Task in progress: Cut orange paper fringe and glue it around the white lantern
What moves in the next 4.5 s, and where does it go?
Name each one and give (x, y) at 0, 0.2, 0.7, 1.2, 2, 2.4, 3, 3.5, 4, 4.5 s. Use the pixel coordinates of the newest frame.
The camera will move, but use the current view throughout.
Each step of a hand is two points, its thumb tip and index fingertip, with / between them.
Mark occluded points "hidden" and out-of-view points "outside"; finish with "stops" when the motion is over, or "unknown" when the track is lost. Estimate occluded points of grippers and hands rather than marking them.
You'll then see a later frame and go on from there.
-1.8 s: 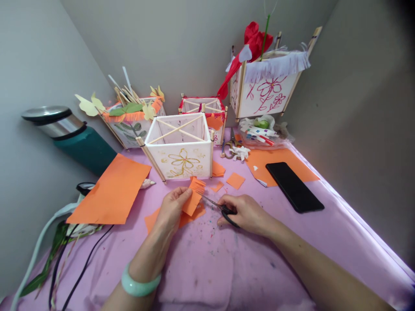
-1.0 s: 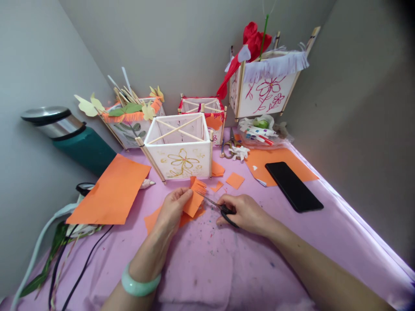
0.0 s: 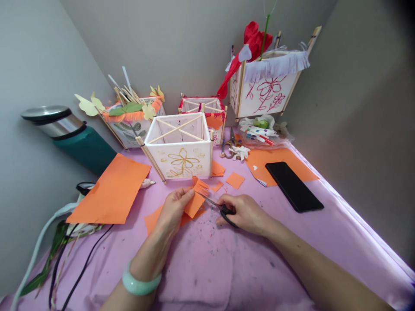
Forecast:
left hand: (198, 191)/(197, 195) (199, 191)/(197, 195) (192, 187)/(191, 191) (193, 187)/(193, 191) (196, 189)/(196, 193) (198, 190)/(198, 194) (198, 191)/(198, 195) (196, 190)/(195, 194) (190, 187)/(190, 190) (196, 188)/(194, 192)

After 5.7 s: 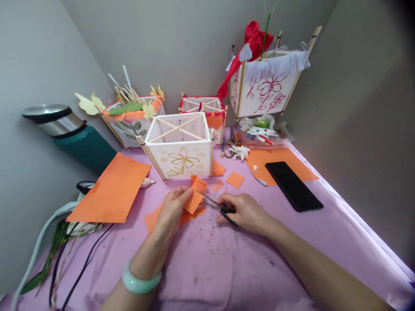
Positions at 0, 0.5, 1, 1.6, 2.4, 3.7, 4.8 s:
left hand: (198, 189)/(197, 194) (199, 190)/(200, 194) (199, 191)/(199, 194) (191, 186)/(190, 189) (196, 187)/(194, 190) (197, 189)/(197, 194) (199, 190)/(197, 193)

